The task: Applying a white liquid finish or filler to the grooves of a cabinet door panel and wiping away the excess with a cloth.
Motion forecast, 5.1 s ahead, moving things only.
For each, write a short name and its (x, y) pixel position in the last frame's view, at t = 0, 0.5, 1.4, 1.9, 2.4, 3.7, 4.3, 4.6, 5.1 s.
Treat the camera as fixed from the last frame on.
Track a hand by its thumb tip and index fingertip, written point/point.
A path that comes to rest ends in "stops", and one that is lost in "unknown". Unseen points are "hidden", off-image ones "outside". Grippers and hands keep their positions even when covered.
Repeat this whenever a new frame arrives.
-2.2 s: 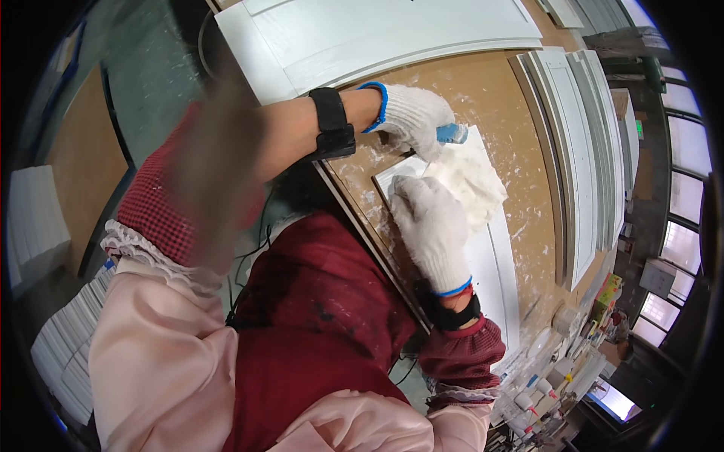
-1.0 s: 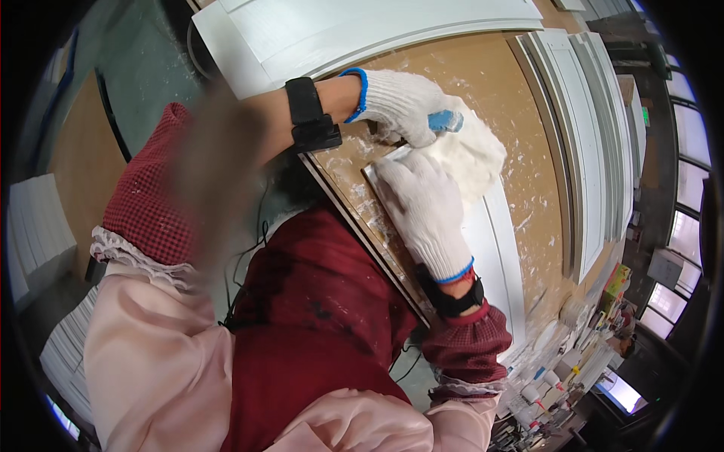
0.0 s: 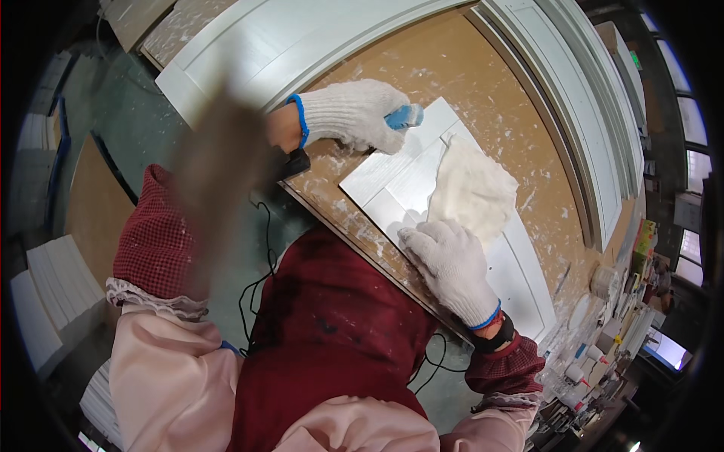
cream wiping cloth: (471, 190) (468, 170) (506, 198) (554, 188) stops
small blue utility knife: (403, 116) (401, 119) (397, 115) (351, 204) (403, 236) (367, 182) (435, 194) (415, 191) (416, 185)
left hand: (390, 146)/(379, 134) (394, 149)/(381, 139) (394, 149)/(381, 135) (367, 239)/(372, 167) (356, 287)/(359, 218) (349, 308)/(363, 271) (389, 298)/(413, 284) (397, 284)/(417, 271) (407, 279)/(413, 269)
right hand: (410, 251)/(403, 236) (401, 225)/(398, 216) (459, 245)/(452, 234) (396, 265)/(411, 219) (394, 247)/(393, 217) (358, 187)/(361, 166) (431, 203)/(438, 174) (411, 198)/(412, 168) (406, 195)/(403, 169)

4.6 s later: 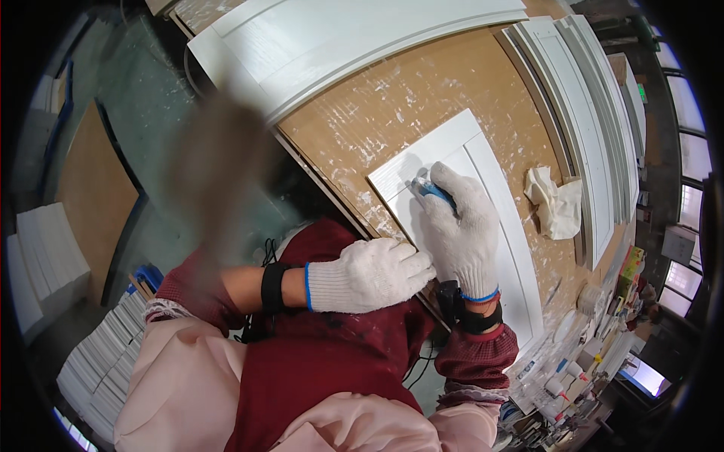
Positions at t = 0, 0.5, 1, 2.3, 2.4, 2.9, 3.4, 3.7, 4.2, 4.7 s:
small blue utility knife: (434, 192) (435, 187) (437, 193) (449, 197) (453, 210) (505, 312) (494, 361) (500, 385) (491, 392) (483, 386)
left hand: (405, 281)/(426, 269) (416, 277)/(423, 267) (410, 279)/(426, 270) (406, 281)/(419, 271) (405, 281)/(419, 272) (401, 295)/(419, 287) (422, 286)/(452, 276) (416, 287)/(449, 280) (413, 276)/(457, 268) (413, 268)/(460, 268)
right hand: (431, 198)/(434, 170) (426, 195)/(424, 170) (426, 187)/(426, 173) (455, 187)/(449, 185) (467, 202)/(461, 198) (503, 315)/(509, 299) (489, 363)/(501, 352) (497, 384)/(506, 379) (492, 393)/(496, 392) (482, 385)/(489, 385)

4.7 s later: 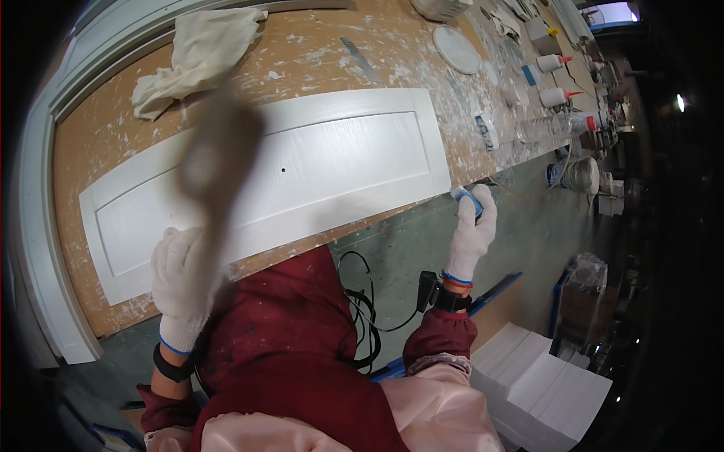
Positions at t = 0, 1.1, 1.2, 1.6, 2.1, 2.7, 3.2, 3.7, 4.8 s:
cream wiping cloth: (204, 56) (204, 56) (204, 56) (204, 56) (183, 105) (380, 135) (186, 169) (355, 150) (269, 168)
small blue utility knife: (468, 200) (251, 259) (195, 275) (142, 302) (169, 320) (179, 329) (184, 321) (183, 318) (190, 316)
left hand: (208, 267)/(205, 227) (247, 304)/(238, 266) (236, 285)/(235, 271) (166, 290)/(149, 286) (171, 295)/(156, 293) (179, 302)/(166, 302) (183, 303)/(174, 298) (182, 303)/(171, 296) (182, 300)/(177, 293)
right hand: (463, 201)/(474, 190) (257, 273)/(243, 233) (216, 295)/(186, 257) (239, 88)/(217, 30) (218, 92)/(216, 88) (382, 193)/(364, 186) (176, 254)/(173, 243) (356, 190)/(336, 189) (280, 196)/(259, 186)

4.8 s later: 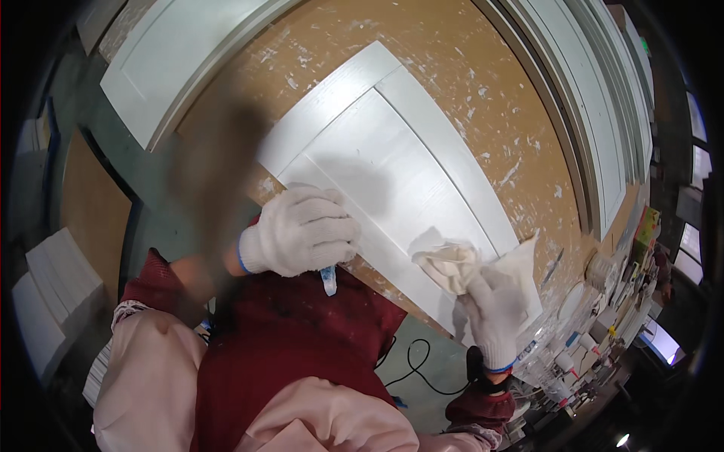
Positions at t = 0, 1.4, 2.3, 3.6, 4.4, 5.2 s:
cream wiping cloth: (475, 269) (479, 244) (505, 293) (398, 113) (402, 116) (367, 97)
small blue utility knife: (328, 278) (329, 275) (339, 271) (334, 289) (337, 286) (345, 287)
right hand: (464, 293)/(464, 274) (418, 291)/(412, 271) (467, 327)/(468, 315) (335, 187)/(320, 166) (337, 170)/(323, 152) (296, 163)/(285, 147)

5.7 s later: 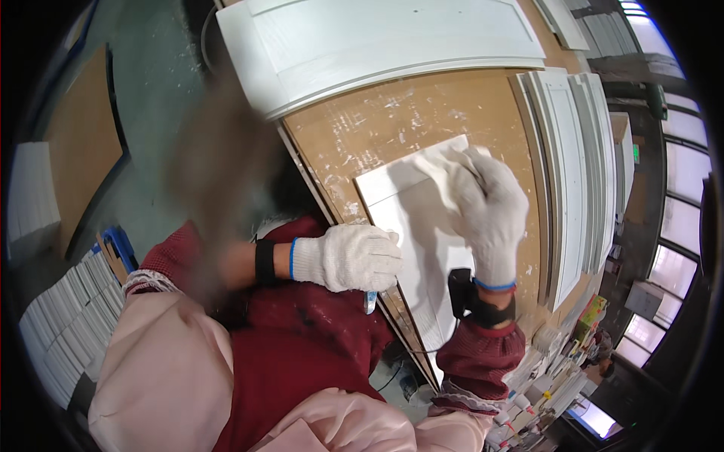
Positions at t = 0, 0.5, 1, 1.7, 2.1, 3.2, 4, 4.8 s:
cream wiping cloth: (450, 181) (483, 405) (391, 401) (438, 392) (442, 388) (482, 366) (476, 299) (476, 304)
small blue utility knife: (370, 301) (385, 320) (382, 290) (395, 345) (388, 334) (377, 326) (383, 328) (385, 327)
small white cabinet door panel with two holes: (441, 266) (441, 266) (441, 266) (426, 260) (422, 244) stops
left hand: (377, 282)/(384, 279) (386, 304)/(398, 305) (389, 277)/(404, 285) (397, 330)/(418, 333) (394, 317)/(410, 318) (387, 309)/(397, 308) (383, 307)/(393, 304) (391, 308)/(393, 305)
right hand: (460, 176)/(462, 162) (501, 412)/(508, 403) (402, 408)/(409, 400) (438, 391)/(444, 390) (447, 364)/(452, 355) (443, 358)/(446, 352) (400, 258)/(400, 248) (411, 270)/(413, 265)

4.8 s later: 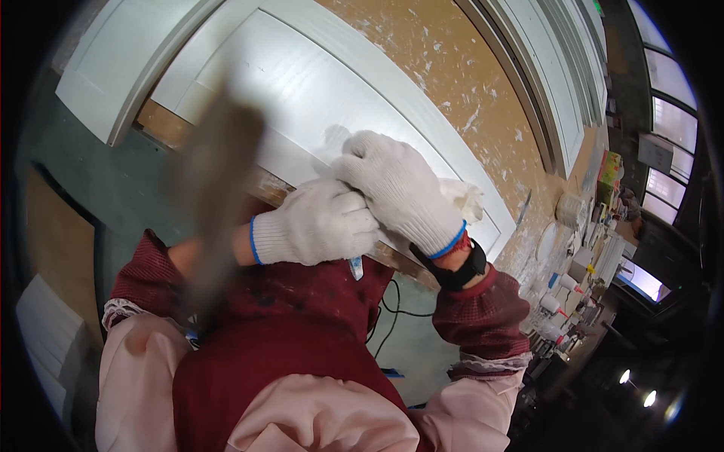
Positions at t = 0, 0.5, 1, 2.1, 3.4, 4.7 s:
cream wiping cloth: (459, 200) (467, 277) (458, 223) (448, 255) (403, 253) (451, 271)
small blue utility knife: (355, 267) (356, 266) (353, 263) (347, 266) (343, 258) (389, 276)
left hand: (354, 242)/(355, 237) (346, 245)/(354, 239) (348, 240)/(359, 233) (346, 243)/(360, 238) (344, 239)/(356, 236) (391, 255)/(408, 255)
right hand: (357, 187)/(358, 180) (456, 258)/(454, 254) (361, 183)/(359, 174) (448, 261)/(448, 255) (345, 173)/(336, 166) (457, 281)/(455, 278)

